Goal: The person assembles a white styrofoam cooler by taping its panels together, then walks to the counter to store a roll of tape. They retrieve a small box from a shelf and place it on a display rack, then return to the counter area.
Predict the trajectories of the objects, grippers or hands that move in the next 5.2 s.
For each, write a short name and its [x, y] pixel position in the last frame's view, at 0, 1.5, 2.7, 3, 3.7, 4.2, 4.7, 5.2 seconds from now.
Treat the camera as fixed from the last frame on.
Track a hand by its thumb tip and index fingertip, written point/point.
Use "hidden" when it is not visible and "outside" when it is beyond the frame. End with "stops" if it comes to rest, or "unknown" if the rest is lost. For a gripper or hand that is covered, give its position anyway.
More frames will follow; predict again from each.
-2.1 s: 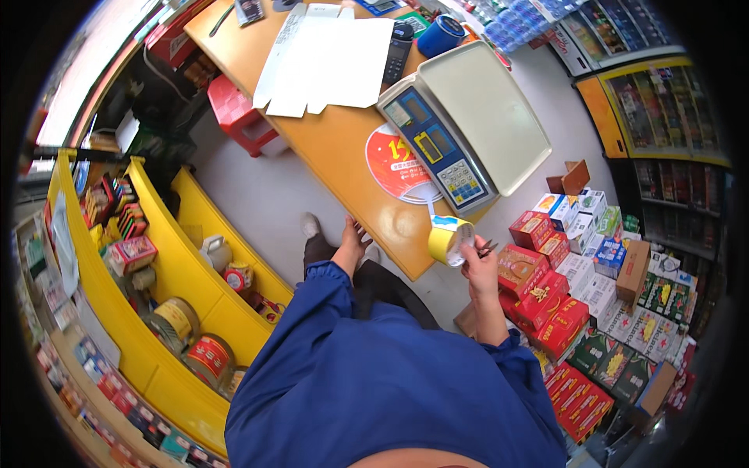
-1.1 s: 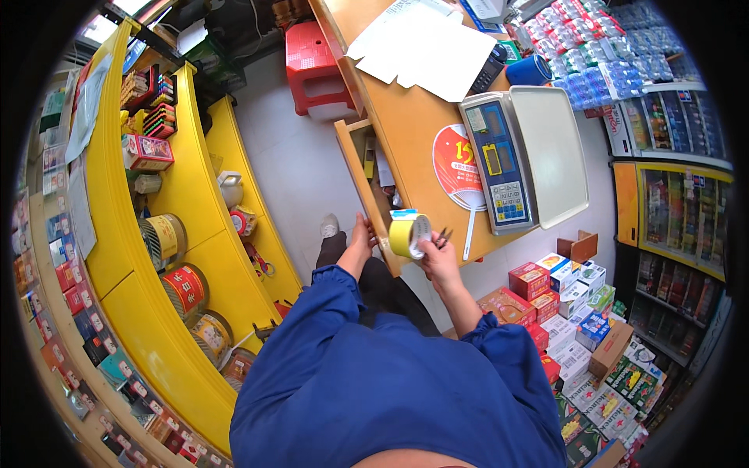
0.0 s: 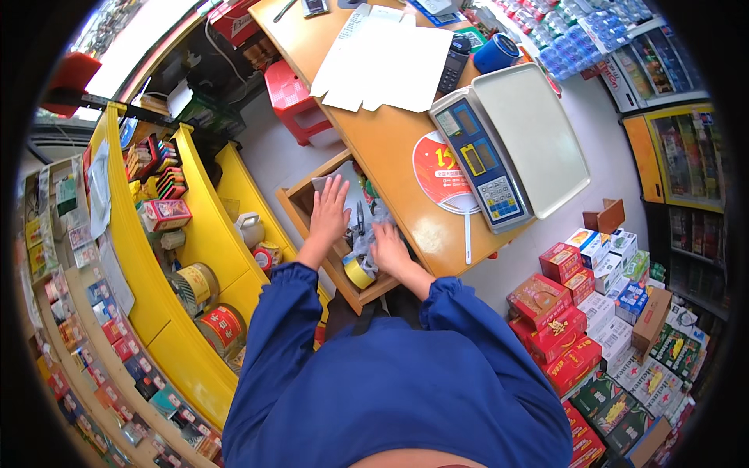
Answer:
left hand: [346, 209]/[344, 183] [365, 175]/[356, 169] [408, 367]/[406, 373] [405, 370]/[401, 373] [440, 369]/[430, 371] [436, 372]/[427, 374] [428, 365]/[420, 366] [421, 370]/[412, 371]
right hand: [373, 247]/[375, 224] [479, 286]/[478, 278] [365, 423]/[371, 427] [375, 425]/[379, 429] [397, 420]/[396, 425] [393, 427]/[393, 431] [385, 428]/[384, 433] [378, 425]/[380, 430]

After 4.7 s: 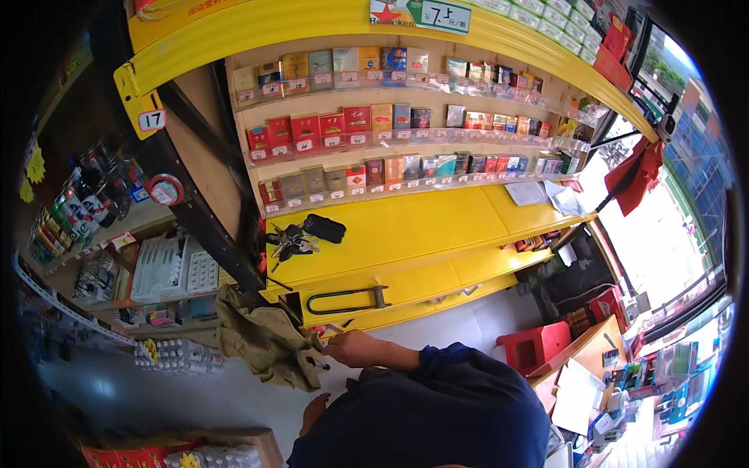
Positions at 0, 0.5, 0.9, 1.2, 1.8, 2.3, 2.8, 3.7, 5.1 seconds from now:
left hand: [335, 405]/[328, 395] [336, 398]/[329, 388] [337, 395]/[329, 387] [331, 386]/[327, 377] [342, 385]/[334, 377] [293, 436]/[290, 434] [239, 457]/[232, 455] [182, 437]/[188, 438] [90, 414]/[92, 416]
right hand: [336, 356]/[327, 353] [338, 350]/[328, 348] [328, 351]/[321, 349] [338, 341]/[333, 338] [339, 354]/[329, 352] [243, 413]/[240, 415] [184, 404]/[184, 405] [112, 392]/[114, 394] [80, 399]/[81, 398]

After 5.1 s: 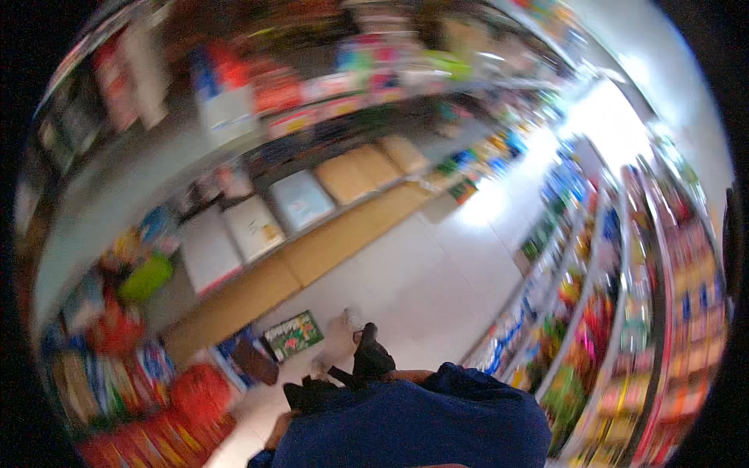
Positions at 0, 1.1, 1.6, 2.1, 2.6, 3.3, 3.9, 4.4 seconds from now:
large tan wooden lid: [232, 307] [226, 307] [231, 301] [222, 288] [223, 282] [213, 271] [202, 270] [196, 265]
left hand: [300, 417]/[300, 412] [261, 316]/[258, 319] [250, 309]/[242, 308] [250, 309]/[244, 303] [271, 302]/[267, 294] [245, 268]/[240, 263] [238, 256]/[235, 254] [240, 253]/[240, 254]
right hand: [384, 369]/[386, 369] [295, 294]/[289, 287] [292, 281]/[286, 278] [271, 254]/[265, 254] [271, 251]/[265, 250] [277, 235]/[271, 231] [284, 230]/[280, 224] [291, 223]/[286, 217]

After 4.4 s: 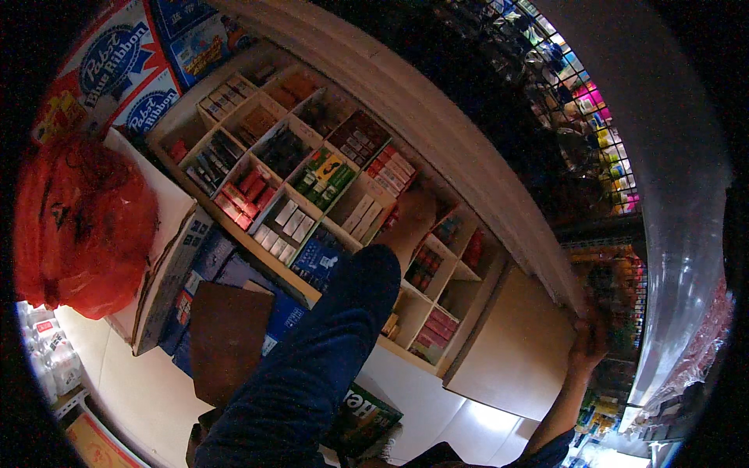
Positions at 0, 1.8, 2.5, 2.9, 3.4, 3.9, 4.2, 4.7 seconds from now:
large tan wooden lid: [415, 105] [418, 104] [419, 107] [409, 98] [388, 151] [361, 213] [345, 196] [345, 196]
pink cigarette pack: hidden [499, 367] [499, 367] [499, 367] [499, 367] [499, 367] [499, 367] outside
dark red cigarette pack: hidden hidden hidden hidden [337, 234] [224, 370] [253, 454] [294, 467]
left hand: [428, 200]/[421, 199] [359, 149]/[346, 134] [345, 141]/[348, 123] [329, 131]/[344, 114] [301, 235]/[303, 211] [197, 383]/[191, 353] [224, 466]/[217, 437] outside/[256, 449]
right hand: [584, 323]/[589, 308] [575, 319]/[581, 302] [578, 317]/[585, 300] [576, 312]/[584, 295] [538, 333]/[548, 316] [399, 369]/[389, 354] [467, 358]/[488, 340] [437, 453]/[434, 427]

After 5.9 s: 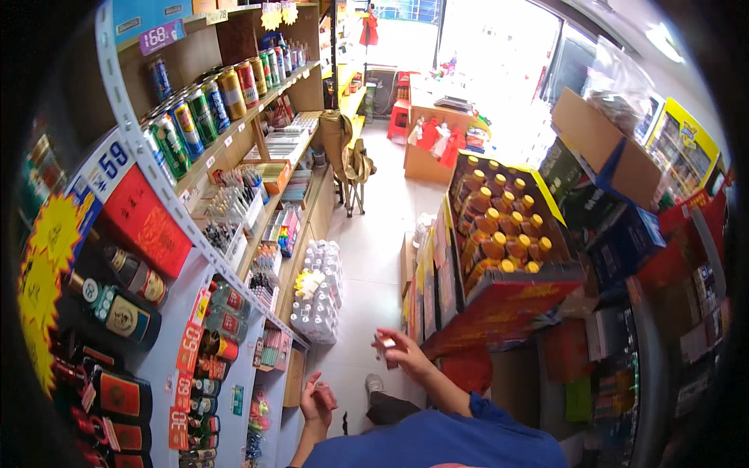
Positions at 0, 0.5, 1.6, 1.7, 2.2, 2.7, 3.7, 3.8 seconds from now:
pink cigarette pack: [387, 349] [328, 185] [409, 108] [406, 103] [392, 100] [381, 89] [357, 77] [350, 75]
dark red cigarette pack: [325, 395] [298, 313] [373, 130] [379, 123] [387, 104] [383, 88] [360, 76] [356, 72]
left hand: [309, 387]/[318, 378] [286, 295]/[297, 288] [376, 124]/[381, 127] [383, 117]/[388, 121] [395, 100]/[394, 105] [385, 84]/[385, 88] [359, 72]/[361, 74] [355, 69]/[357, 72]
right hand: [383, 354]/[376, 332] [328, 177]/[326, 170] [405, 109]/[410, 102] [402, 105]/[406, 95] [395, 96]/[392, 86] [397, 81]/[396, 79] [364, 72]/[359, 68] [358, 69]/[354, 67]

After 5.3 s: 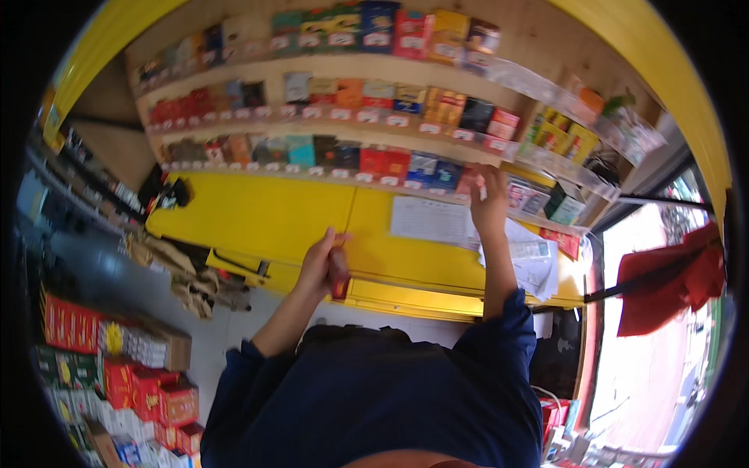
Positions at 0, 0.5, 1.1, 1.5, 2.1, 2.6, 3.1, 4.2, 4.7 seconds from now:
dark red cigarette pack: [338, 273] [340, 218] [265, 191] [241, 183] hidden hidden hidden hidden hidden
left hand: [330, 229]/[348, 236] [300, 194]/[321, 194] [256, 212]/[243, 180] [235, 193]/[233, 172] [223, 217]/[223, 203] [231, 235]/[233, 224] [317, 260]/[326, 255] [431, 450]/[449, 455] outside/[500, 467]
right hand: [473, 184]/[475, 169] [346, 223]/[356, 191] [286, 201]/[276, 185] [259, 197]/[239, 187] [297, 20]/[298, 6] [295, 31]/[297, 12] [318, 231]/[318, 218] [349, 467]/[350, 467] [327, 438]/[327, 441]

